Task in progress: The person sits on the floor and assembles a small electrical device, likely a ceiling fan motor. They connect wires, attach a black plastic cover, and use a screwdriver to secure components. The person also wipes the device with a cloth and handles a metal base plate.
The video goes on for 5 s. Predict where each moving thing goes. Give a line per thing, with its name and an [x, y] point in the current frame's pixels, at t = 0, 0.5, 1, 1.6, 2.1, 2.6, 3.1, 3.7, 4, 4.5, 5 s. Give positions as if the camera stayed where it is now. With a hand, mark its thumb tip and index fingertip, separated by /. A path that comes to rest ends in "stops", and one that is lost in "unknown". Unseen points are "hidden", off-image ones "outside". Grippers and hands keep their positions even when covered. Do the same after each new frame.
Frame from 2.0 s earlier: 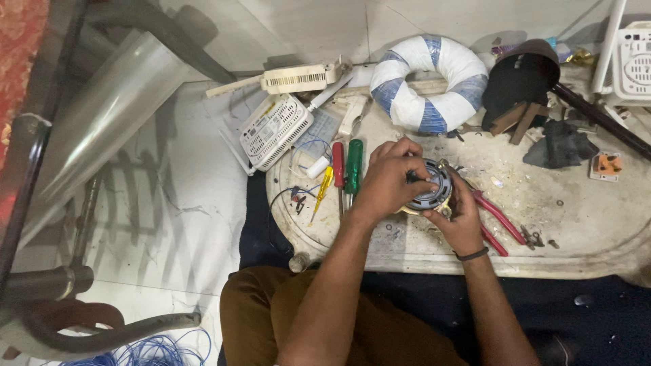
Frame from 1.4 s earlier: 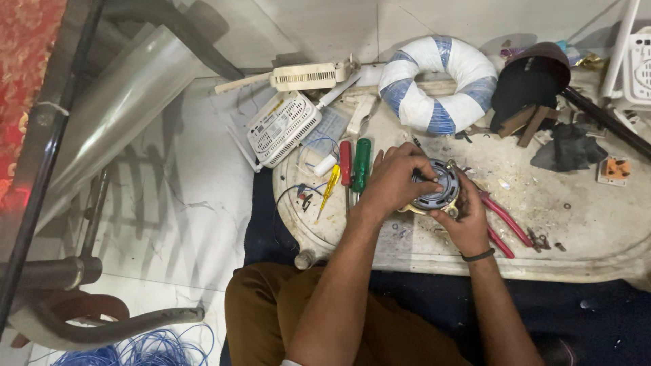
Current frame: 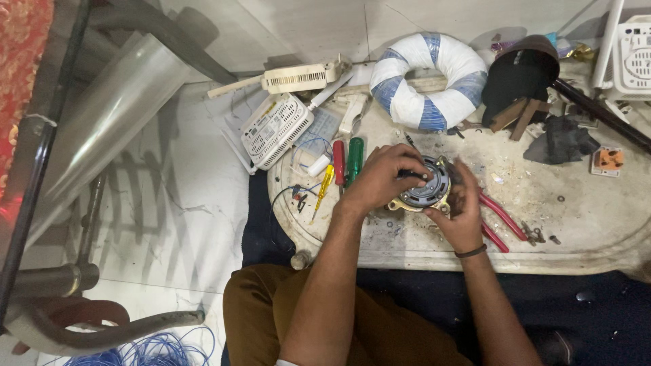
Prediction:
left hand: [422, 188]/[429, 176] [425, 189]/[420, 178] [429, 191]/[432, 179] [428, 190]/[430, 175] [430, 191]/[428, 179] [427, 192]/[425, 177] [432, 193]/[433, 171] [433, 198]/[415, 173] [428, 201]/[428, 163] [422, 224]/[422, 152] [422, 217]/[423, 151]
right hand: [421, 214]/[458, 164] [410, 215]/[440, 178] [411, 215]/[449, 168] [411, 216]/[447, 168] [411, 217]/[448, 169] [411, 217]/[446, 169] [412, 215]/[446, 166] [412, 216]/[445, 166] [412, 215]/[446, 166] [407, 221]/[456, 163] [410, 212]/[461, 160]

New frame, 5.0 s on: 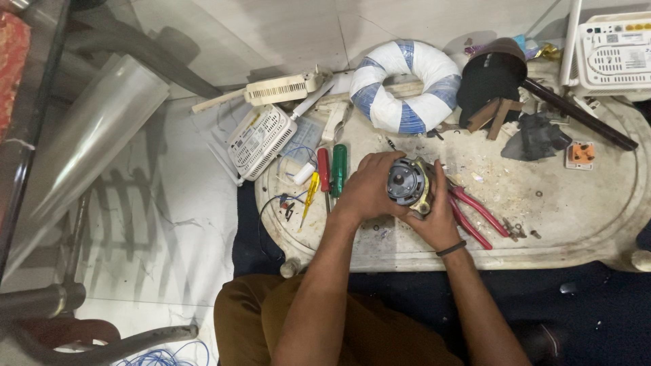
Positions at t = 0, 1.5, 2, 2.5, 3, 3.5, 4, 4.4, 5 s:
round metal electric motor: [408, 184] [404, 201] [404, 201] [396, 203] [398, 198] [390, 195] [388, 206] [389, 193] [385, 199]
black cloth: [488, 85] [466, 109] [450, 144] [414, 170] [432, 162] [429, 168] [390, 165] [428, 179] [394, 171]
left hand: [405, 218]/[402, 154] [421, 170]/[412, 132] [430, 176]/[434, 132] [404, 207]/[390, 160] [393, 214]/[388, 156] [405, 207]/[371, 161] [400, 212]/[366, 167] [398, 219]/[358, 160] [383, 208]/[364, 153]
right hand: [395, 213]/[440, 161] [487, 128]/[499, 116] [452, 182]/[457, 148] [432, 217]/[410, 183] [440, 192]/[436, 165] [445, 200]/[439, 182] [415, 206]/[402, 174] [437, 204]/[437, 179] [398, 218]/[400, 185]

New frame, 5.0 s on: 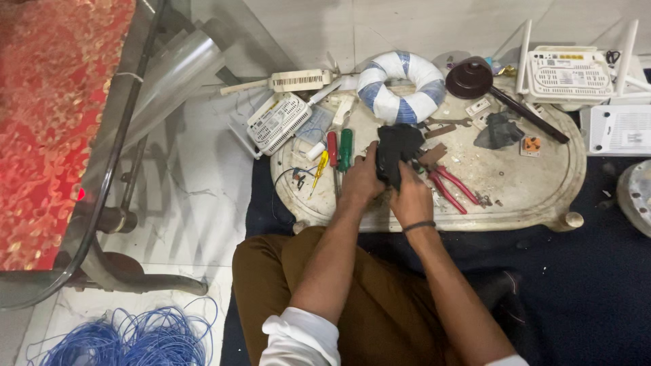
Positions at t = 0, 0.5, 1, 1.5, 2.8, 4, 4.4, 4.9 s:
black cloth: [397, 150] [389, 150] [410, 147] [402, 152] [400, 148] [405, 152] [423, 165] [446, 124]
left hand: [382, 186]/[372, 140] [389, 194]/[373, 146] [397, 193]/[365, 143] [394, 187]/[385, 134] [388, 191]/[374, 136] [393, 188]/[381, 140] [397, 195]/[377, 139] [399, 186]/[393, 154]
right hand: [396, 190]/[400, 162] [399, 179]/[404, 146] [419, 173]/[426, 151] [406, 183]/[405, 155] [399, 184]/[402, 159] [403, 183]/[406, 159] [428, 181]/[433, 162] [449, 139]/[463, 122]

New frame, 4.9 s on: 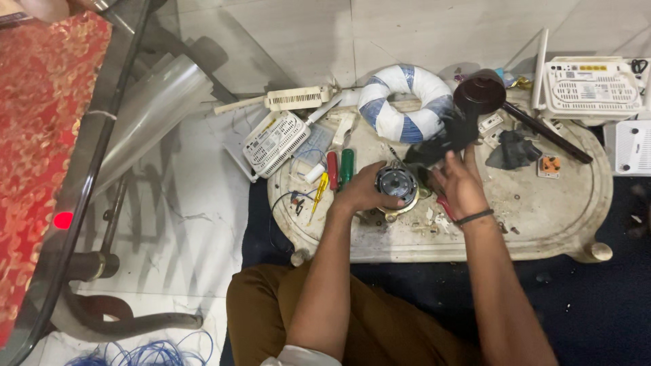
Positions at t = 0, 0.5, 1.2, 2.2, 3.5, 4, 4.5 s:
light green handled screwdriver: hidden hidden [417, 184] [467, 179] [465, 169] [460, 183] [457, 182]
left hand: [399, 206]/[391, 169] [394, 199]/[393, 168] [394, 195]/[392, 178] [382, 177]/[388, 163] [393, 178]/[396, 168] stops
right hand: [450, 154]/[466, 134] [425, 200]/[422, 182] [422, 197]/[425, 183] [480, 182]/[495, 168] [449, 169]/[454, 162] [443, 179]/[450, 174] [441, 178]/[447, 173]

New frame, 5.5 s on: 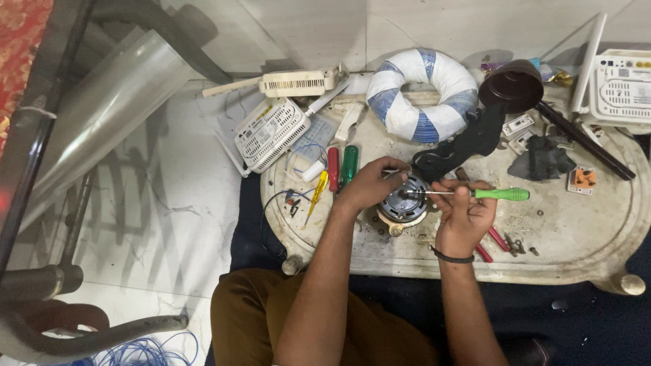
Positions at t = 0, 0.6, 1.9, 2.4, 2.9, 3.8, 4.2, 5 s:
light green handled screwdriver: [479, 194] [476, 195] [464, 200] [487, 191] [441, 194] hidden hidden hidden
left hand: [406, 178]/[406, 168] [410, 174]/[414, 163] [394, 179]/[393, 168] [395, 178]/[381, 178] [398, 179]/[397, 168] [401, 204]/[409, 188] [413, 204]/[392, 191] [425, 213]/[404, 181]
right hand: [462, 188]/[469, 182] [459, 189]/[466, 183] [434, 196]/[442, 191] [467, 189]/[468, 174] [440, 201]/[445, 186] [434, 197]/[434, 182] [446, 193]/[447, 183] [444, 194]/[438, 189]

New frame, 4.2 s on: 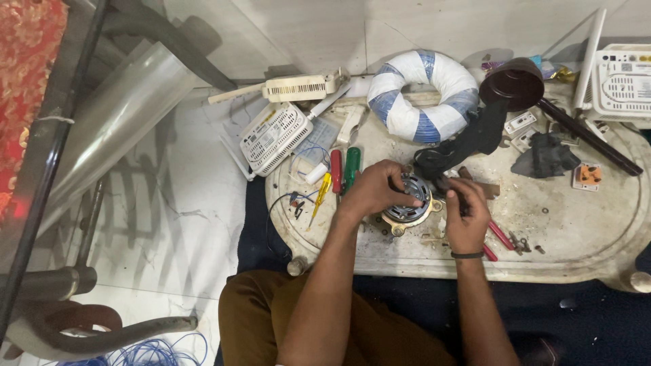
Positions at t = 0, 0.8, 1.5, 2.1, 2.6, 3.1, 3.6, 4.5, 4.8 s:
round metal electric motor: [406, 200] [413, 199] [413, 185] [399, 195] [405, 197] [406, 181] [403, 188] [409, 194] [411, 198]
left hand: [417, 204]/[395, 191] [429, 213]/[407, 181] [421, 193]/[410, 153] [410, 216]/[409, 169] [396, 184]/[404, 162] [395, 180]/[394, 163] [393, 184]/[391, 169] [397, 211]/[398, 177] [400, 213]/[404, 185]
right hand: [450, 192]/[451, 181] [448, 193]/[442, 188] [413, 191]/[413, 165] [411, 205]/[407, 174] [434, 219]/[413, 181] [465, 203]/[442, 158] [488, 203]/[464, 159] [410, 220]/[420, 170] [405, 223]/[421, 178]

